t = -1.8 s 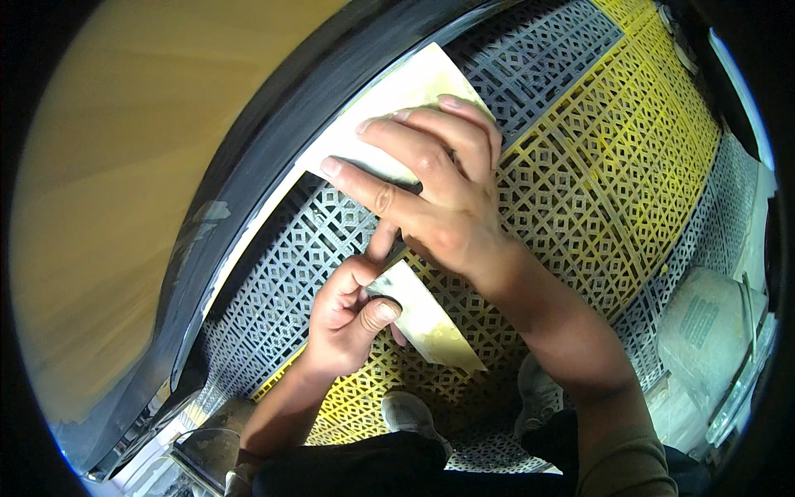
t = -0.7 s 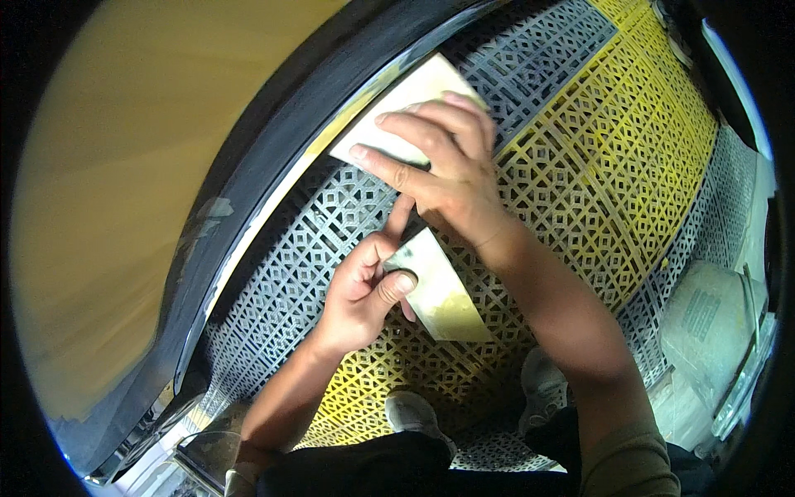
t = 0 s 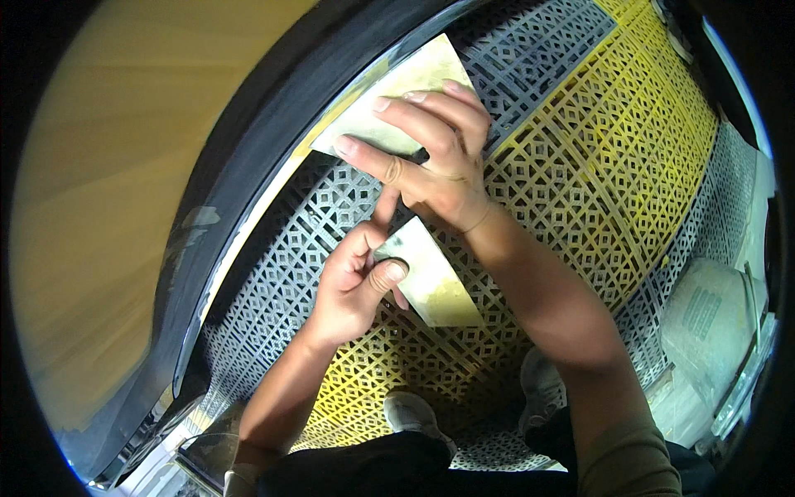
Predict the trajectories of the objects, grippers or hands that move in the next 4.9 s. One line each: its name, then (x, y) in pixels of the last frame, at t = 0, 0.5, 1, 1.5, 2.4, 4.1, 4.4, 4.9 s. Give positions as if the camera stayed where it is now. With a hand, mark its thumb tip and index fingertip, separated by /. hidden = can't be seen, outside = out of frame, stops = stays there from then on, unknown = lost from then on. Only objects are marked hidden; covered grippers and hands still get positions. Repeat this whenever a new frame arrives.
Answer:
wide metal putty scraper: (402, 106) (408, 109) (397, 129) (362, 146) (362, 147) (386, 272) (371, 222) (340, 168)
metal putty scraper with yellow filler: (426, 276) (441, 314) (434, 300) (412, 331) (409, 333) (249, 350) (376, 357) (387, 335)
left hand: (404, 263)/(397, 261) (411, 305)/(399, 293) (409, 294)/(401, 288) (382, 319)/(375, 311) (379, 323)/(375, 313) (230, 373)/(219, 356) (344, 352)/(346, 336) (353, 327)/(357, 306)
right hand: (375, 190)/(349, 147) (386, 205)/(350, 161) (391, 214)/(354, 172) (360, 233)/(306, 203) (350, 233)/(307, 200) (395, 313)/(369, 310) (371, 271)/(339, 245) (325, 251)/(294, 215)

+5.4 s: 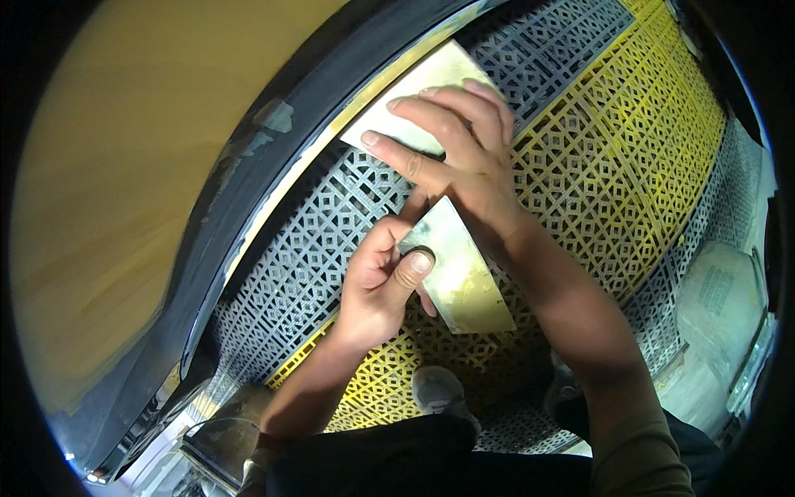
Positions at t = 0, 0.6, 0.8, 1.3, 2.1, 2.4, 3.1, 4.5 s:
wide metal putty scraper: (425, 104) (434, 93) (433, 92) (412, 111) (420, 116) (400, 122) (410, 145) (344, 181)
metal putty scraper with yellow filler: (455, 270) (455, 280) (455, 274) (440, 303) (440, 281) (423, 314) (425, 303) (381, 340)
left hand: (425, 252)/(425, 244) (428, 264)/(425, 254) (427, 257)/(425, 251) (406, 288)/(407, 278) (409, 266)/(408, 259) (388, 296)/(387, 286) (394, 289)/(393, 285) (344, 325)/(347, 313)
right hand: (405, 184)/(381, 143) (410, 182)/(379, 139) (411, 180)/(379, 137) (401, 204)/(365, 162) (403, 184)/(374, 154) (384, 218)/(349, 174) (389, 209)/(364, 179) (327, 259)/(302, 223)

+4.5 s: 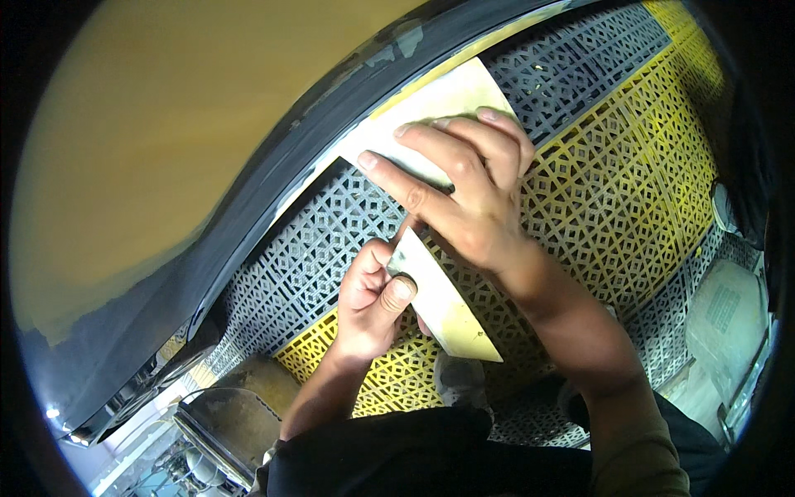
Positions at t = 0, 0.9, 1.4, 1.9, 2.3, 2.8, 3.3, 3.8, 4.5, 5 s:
wide metal putty scraper: (431, 127) (429, 142) (411, 131) (422, 157) (388, 149) (407, 153) (371, 174) (363, 165) (342, 203) (334, 190)
metal putty scraper with yellow filler: (439, 299) (431, 311) (421, 302) (432, 302) (404, 316) (419, 298) (386, 330) (384, 317) (365, 346) (359, 327)
left hand: (404, 279)/(403, 270) (394, 289)/(398, 282) (383, 281)/(388, 275) (398, 284)/(403, 281) (366, 299)/(376, 277) (382, 278)/(390, 276) (351, 319)/(366, 294) (349, 300)/(363, 286) (328, 332)/(343, 310) (323, 313)/(336, 296)
right hand: (399, 204)/(382, 161) (399, 220)/(375, 180) (387, 211)/(358, 167) (405, 214)/(375, 186) (366, 225)/(338, 187) (386, 208)/(362, 180) (354, 244)/(324, 213) (348, 232)/(320, 204) (326, 265)/(300, 239) (322, 251)/(293, 227)

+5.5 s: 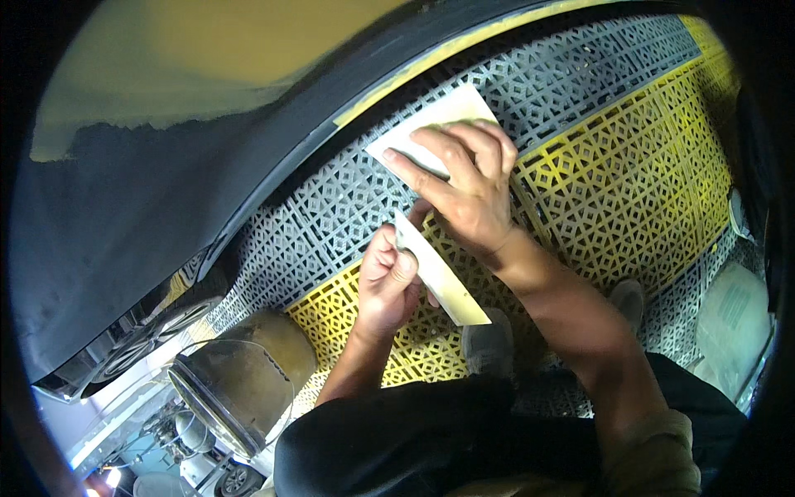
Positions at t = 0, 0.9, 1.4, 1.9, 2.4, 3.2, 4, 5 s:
wide metal putty scraper: (437, 137) (447, 116) (435, 99) (460, 96) (458, 83) (499, 84) (522, 76) (547, 72)
metal putty scraper with yellow filler: (437, 273) (450, 250) (448, 257) (468, 228) (470, 239) (503, 239) (522, 210) (541, 204)
left hand: (403, 253)/(417, 241) (413, 229)/(419, 230) (413, 241)/(422, 223) (438, 204)/(441, 208) (435, 217)/(441, 204) (472, 209)/(471, 211) (498, 181)/(497, 182) (520, 169)/(516, 175)
right hand: (419, 185)/(394, 156) (416, 172)/(401, 131) (411, 166)/(384, 128) (438, 143)/(413, 112) (435, 144)/(406, 108) (469, 141)/(448, 105) (495, 122)/(478, 92) (525, 116)/(507, 80)

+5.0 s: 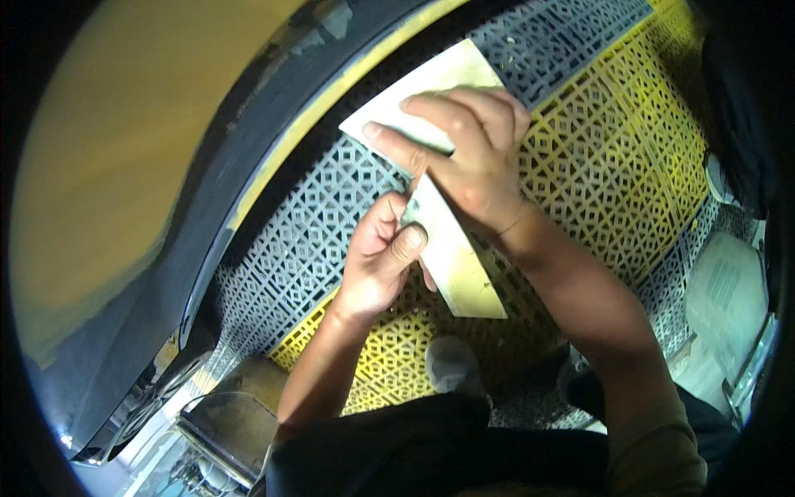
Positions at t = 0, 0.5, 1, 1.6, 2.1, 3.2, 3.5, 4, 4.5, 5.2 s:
wide metal putty scraper: (429, 103) (494, 224) (477, 212) (482, 65) (474, 40) (484, 59) (476, 35) (507, 29) (463, 53) (482, 35)
metal putty scraper with yellow filler: (448, 253) (383, 222) (361, 238) (339, 450) (341, 414) (315, 434) (317, 429) (327, 431) (358, 449) (348, 446)
left hand: (415, 225)/(421, 225) (337, 232)/(323, 214) (314, 272)/(284, 261) outside/(227, 475) (317, 467)/(205, 436) outside/(166, 450) outside/(195, 457) outside/(205, 459) outside/(227, 481) outside/(234, 478)
right hand: (411, 165)/(380, 132) (503, 242)/(481, 221) (464, 278)/(454, 274) (508, 54)/(494, 45) (498, 21)/(485, 16) (513, 50)/(493, 37) (505, 20)/(488, 4) (532, 14)/outside (492, 41)/(476, 27) (503, 17)/outside

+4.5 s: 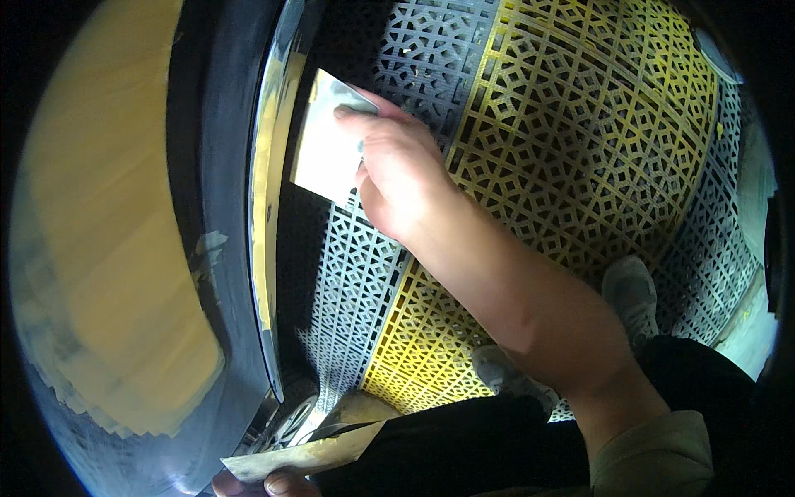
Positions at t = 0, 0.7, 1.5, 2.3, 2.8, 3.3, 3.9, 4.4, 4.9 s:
wide metal putty scraper: (330, 137) (304, 143) (313, 148) (324, 158) (303, 166) (334, 158) (309, 132) (277, 161) (327, 184)
metal putty scraper with yellow filler: (303, 455) (315, 454) (309, 459) (309, 459) (313, 465) (313, 462) (315, 462) (319, 454) (317, 468)
left hand: (261, 483)/(249, 465) (281, 481)/(259, 467) (245, 485)/(246, 472) (272, 479)/(239, 474) (274, 484)/(243, 469) (275, 478)/(248, 480) (275, 484)/(246, 475) (244, 471)/(229, 471) (281, 486)/(263, 484)
right hand: (341, 110)/(332, 95) (298, 120)/(287, 90) (313, 113)/(305, 99) (329, 132)/(325, 114) (293, 133)/(281, 107) (341, 135)/(337, 114) (317, 87)/(303, 75) (299, 129)/(281, 99) (337, 160)/(329, 142)

